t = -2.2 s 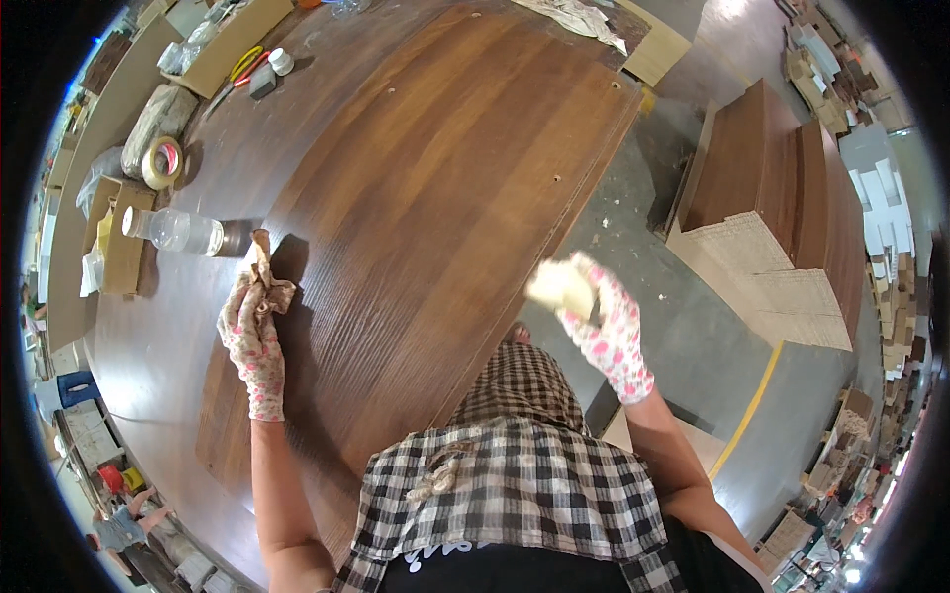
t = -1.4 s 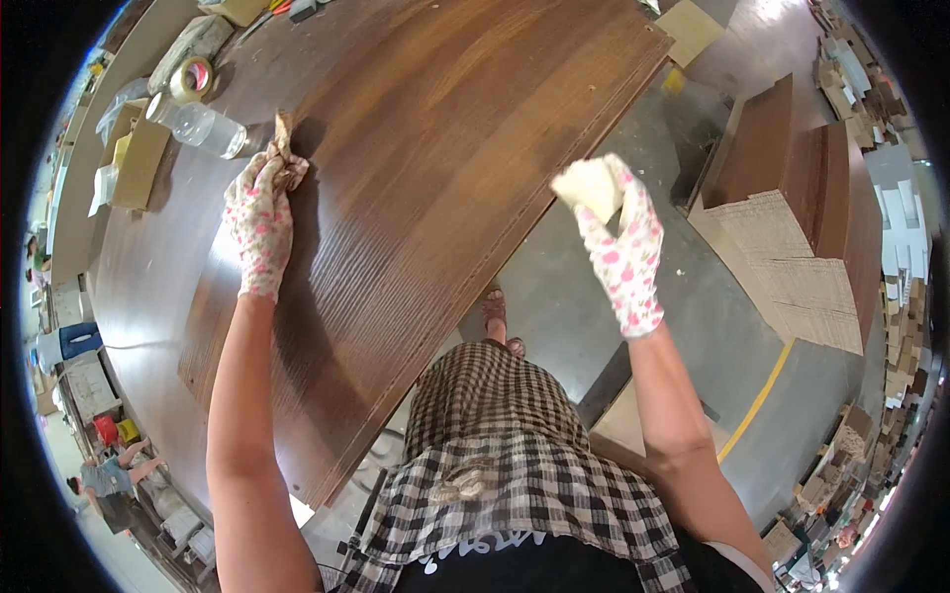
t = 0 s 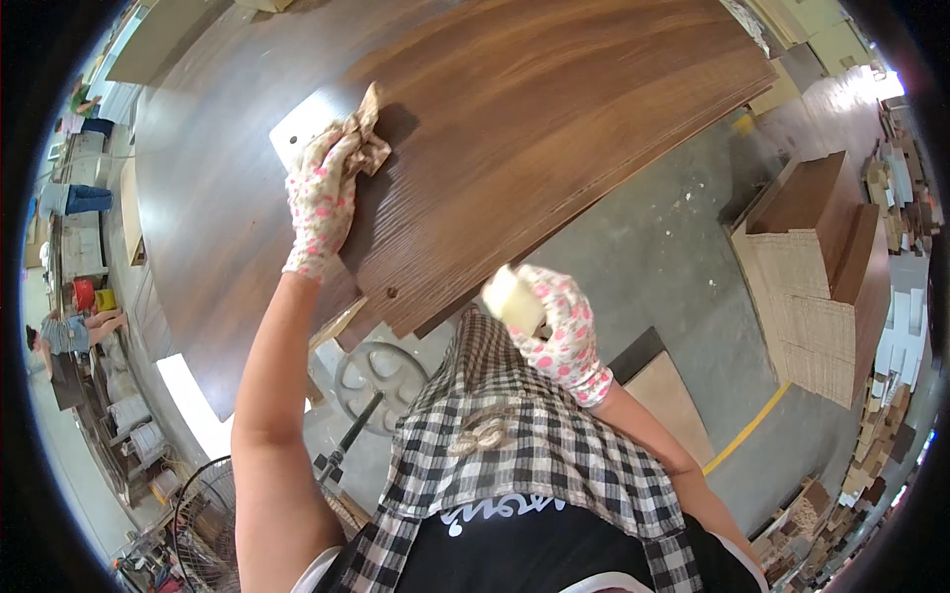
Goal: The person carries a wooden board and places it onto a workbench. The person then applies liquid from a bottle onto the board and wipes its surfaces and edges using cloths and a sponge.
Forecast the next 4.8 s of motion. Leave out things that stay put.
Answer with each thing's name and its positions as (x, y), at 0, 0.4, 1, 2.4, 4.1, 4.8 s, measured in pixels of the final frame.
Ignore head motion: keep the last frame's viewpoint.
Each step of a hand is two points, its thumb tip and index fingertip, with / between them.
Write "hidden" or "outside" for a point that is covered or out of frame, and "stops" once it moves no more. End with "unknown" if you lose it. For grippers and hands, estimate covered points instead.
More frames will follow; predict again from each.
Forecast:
stained beige cloth: (364, 136) (379, 125) (389, 124) (554, 236) (659, 146) (294, 460)
pale yellow sponge: (514, 301) (445, 344) (431, 359) (641, 265) (692, 11) (726, 32)
left hand: (346, 168)/(355, 136) (365, 156)/(369, 127) (377, 151)/(379, 123) (523, 254)/(564, 198) (614, 182)/(632, 123) (273, 457)/(270, 450)
right hand: (512, 321)/(523, 273) (449, 367)/(449, 319) (440, 385)/(427, 339) (631, 275)/(662, 259) (705, 13)/(708, 2) (732, 30)/(732, 27)

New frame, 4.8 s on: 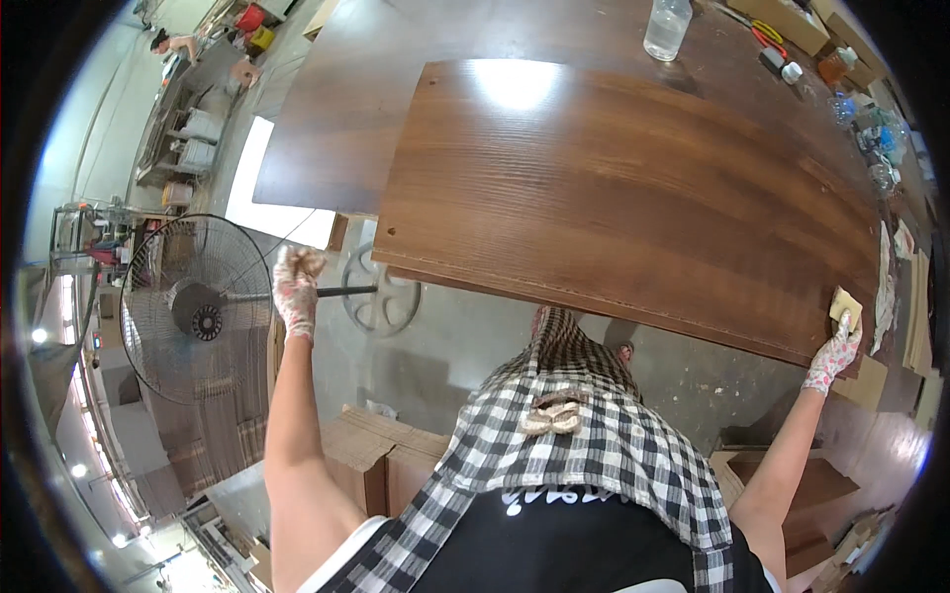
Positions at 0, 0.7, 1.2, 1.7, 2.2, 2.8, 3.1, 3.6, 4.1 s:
stained beige cloth: (304, 264) (323, 251) (353, 237) (715, 288) (776, 319) (517, 192) (432, 180) (529, 145) (545, 118)
pale yellow sponge: (845, 308) (840, 302) (840, 305) (838, 308) (830, 309) (614, 126) (609, 144) stops
left hand: (294, 250)/(297, 244) (322, 242)/(319, 239) (351, 234)/(354, 230) (685, 322)/(701, 291) (750, 352)/(764, 326) (542, 222)/(519, 191) (452, 175)/(430, 158) (549, 181)/(540, 163) (568, 159)/(566, 136)
right hand: (849, 311)/(853, 309) (844, 305)/(849, 302) (844, 311)/(851, 306) (840, 310)/(847, 306) (834, 316)/(838, 308) (616, 130)/(625, 103) (613, 154)/(619, 121) (617, 159)/(622, 125) (613, 156)/(629, 123)

